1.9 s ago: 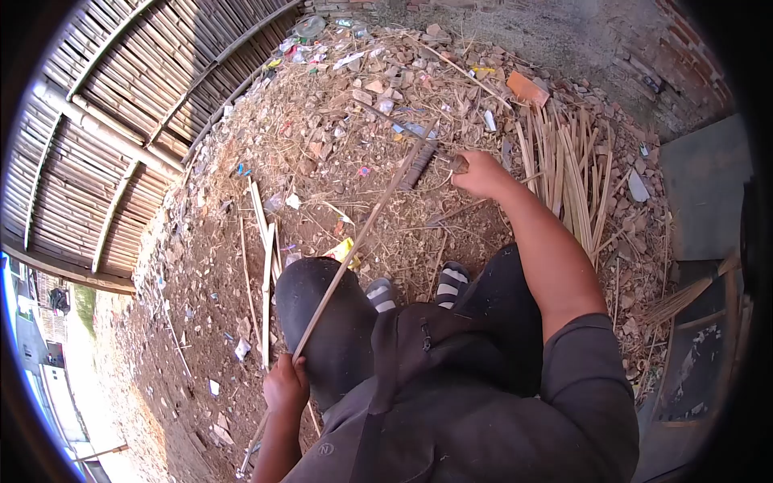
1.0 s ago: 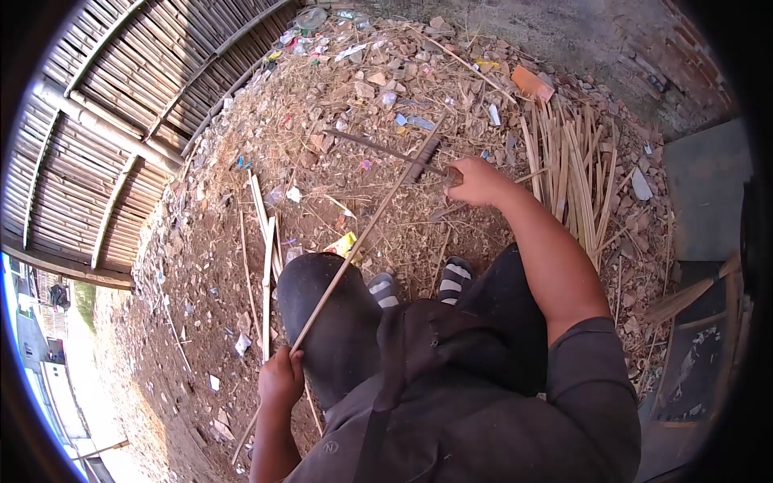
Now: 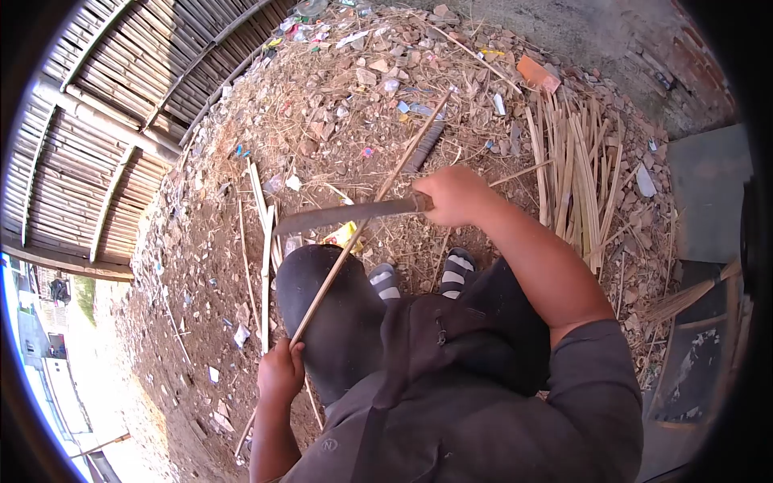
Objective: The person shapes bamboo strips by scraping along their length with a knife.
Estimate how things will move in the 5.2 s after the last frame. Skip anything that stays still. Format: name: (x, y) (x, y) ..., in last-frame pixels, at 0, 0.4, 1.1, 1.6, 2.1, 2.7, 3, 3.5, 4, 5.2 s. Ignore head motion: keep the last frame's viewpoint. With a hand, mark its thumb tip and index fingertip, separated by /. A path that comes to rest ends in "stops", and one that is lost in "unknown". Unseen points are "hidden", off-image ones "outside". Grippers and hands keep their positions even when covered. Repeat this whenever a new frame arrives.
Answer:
long knife with wooden handle: (356, 211) (362, 202) (375, 168) (390, 152) (380, 173) (402, 135) (389, 150) (360, 178) (358, 199) (371, 175)
long thin bamboo strip: (350, 245) (351, 242) (346, 235) (354, 232) (356, 233) (355, 225) (351, 225) (347, 224) (357, 233) (357, 234)
right hand: (433, 206)/(427, 193) (441, 204)/(438, 193) (449, 194)/(444, 180) (456, 188)/(460, 173) (453, 200)/(451, 181) (456, 183)/(462, 161) (447, 189)/(455, 165) (429, 197)/(430, 181) (438, 199)/(432, 184) (448, 190)/(443, 176)

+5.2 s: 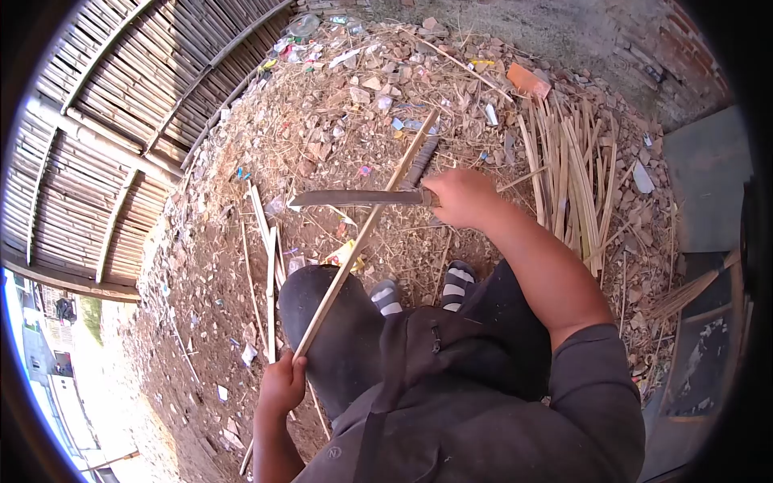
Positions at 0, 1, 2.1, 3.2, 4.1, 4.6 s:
long knife with wooden handle: (365, 197) (367, 225) (404, 148) (387, 178) (365, 214) (368, 198)
right hand: (440, 207)/(434, 193) (444, 204)/(441, 196) (462, 177)/(460, 169) (463, 196)/(458, 184) (442, 211)/(434, 195) (444, 200)/(443, 185)

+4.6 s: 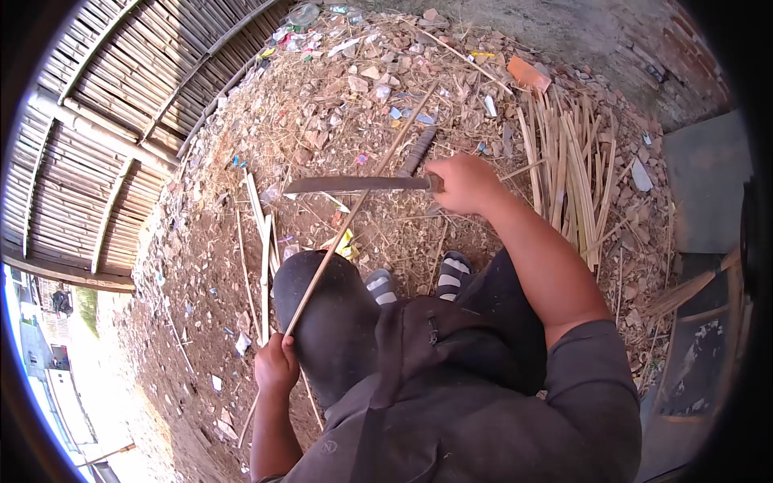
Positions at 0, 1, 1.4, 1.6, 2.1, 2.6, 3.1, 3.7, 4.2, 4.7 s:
long knife with wooden handle: (364, 184) (375, 162) (377, 147) (350, 207) (350, 214) (355, 206) (383, 170) (367, 181) (365, 181) (363, 167)
long thin bamboo strip: (341, 235) (337, 244) (340, 240) (348, 242) (347, 234) (345, 231) (335, 229) (321, 232) (337, 229) (342, 229)
left hand: (288, 335)/(284, 347) (285, 337)/(289, 358) (286, 336)/(288, 352) (287, 338)/(287, 351) (285, 333)/(289, 351) (285, 332)/(288, 353) (286, 332)/(285, 348) (294, 368)/(285, 380) (302, 352)/(291, 359) (295, 346)/(285, 356)
right hand: (441, 187)/(440, 173) (436, 189)/(433, 181) (439, 178)/(439, 169) (428, 205)/(423, 189) (430, 208)/(423, 193) (428, 200)/(427, 186) (447, 191)/(451, 177) (438, 199)/(437, 184) (433, 200)/(427, 184) (425, 192)/(426, 181)

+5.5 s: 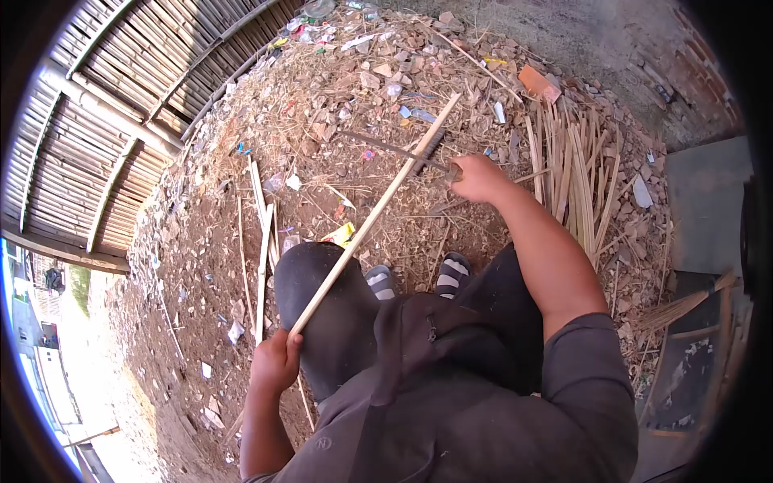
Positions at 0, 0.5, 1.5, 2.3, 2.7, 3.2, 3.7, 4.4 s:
long knife with wooden handle: (401, 151) (411, 139) (395, 151) (416, 132) (428, 130) (385, 148) (386, 159) (357, 197)
long thin bamboo strip: (361, 235) (362, 234) (366, 228) (363, 229) (366, 232) (376, 236) (359, 257) (363, 228)
left hand: (297, 336)/(287, 347) (298, 337)/(286, 346) (302, 338)/(288, 347) (294, 330)/(285, 345) (293, 328)/(283, 343) (312, 336)/(293, 343) (282, 380)/(263, 380) (303, 347)/(292, 356)
right hand: (451, 185)/(456, 179) (458, 176)/(460, 165) (452, 188)/(455, 177) (457, 172)/(458, 164) (467, 174)/(471, 161) (430, 205)/(428, 194) (431, 207)/(429, 193) (428, 213)/(431, 203)

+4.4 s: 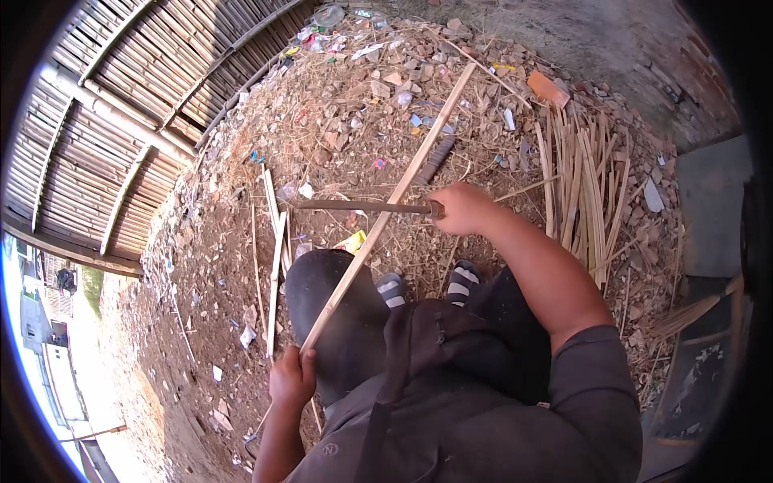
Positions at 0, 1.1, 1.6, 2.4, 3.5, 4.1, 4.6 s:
long knife with wooden handle: (366, 206) (373, 193) (375, 189) (387, 176) (379, 189) (357, 232) (362, 242)
long thin bamboo strip: (372, 237) (379, 226) (376, 223) (375, 223) (372, 226) (376, 221) (379, 216)
right hand: (435, 222)/(438, 212) (441, 210)/(439, 199) (446, 208)/(443, 197) (449, 202)/(446, 191) (446, 208)/(445, 198) (430, 224)/(429, 211) (437, 222)/(434, 209)

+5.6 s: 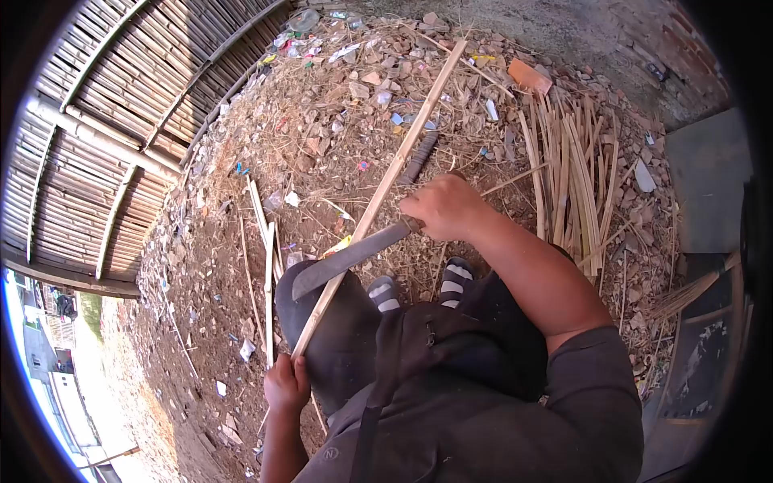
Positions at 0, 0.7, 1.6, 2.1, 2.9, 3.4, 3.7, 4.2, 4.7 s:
long knife with wooden handle: (358, 252) (379, 162) (396, 140) (366, 216) (357, 216) (348, 246) (365, 190) (344, 239) (355, 212)
long thin bamboo strip: (368, 217) (353, 231) (352, 238) (330, 230) (344, 228) (358, 240) (358, 247) (358, 240) (368, 243)
left hand: (299, 357)/(292, 368) (285, 368)/(279, 376) (283, 374)/(276, 381) (293, 371)/(287, 385) (300, 360)/(295, 370) (301, 359)/(298, 365) (301, 358)/(296, 365) stops
right hand: (424, 219)/(419, 207) (450, 188)/(448, 178) (450, 180)/(448, 168) (440, 213)/(432, 200) (424, 216)/(428, 205) (414, 235)/(419, 223) (424, 214)/(430, 205) (418, 237)/(416, 226) (426, 221)/(429, 210)

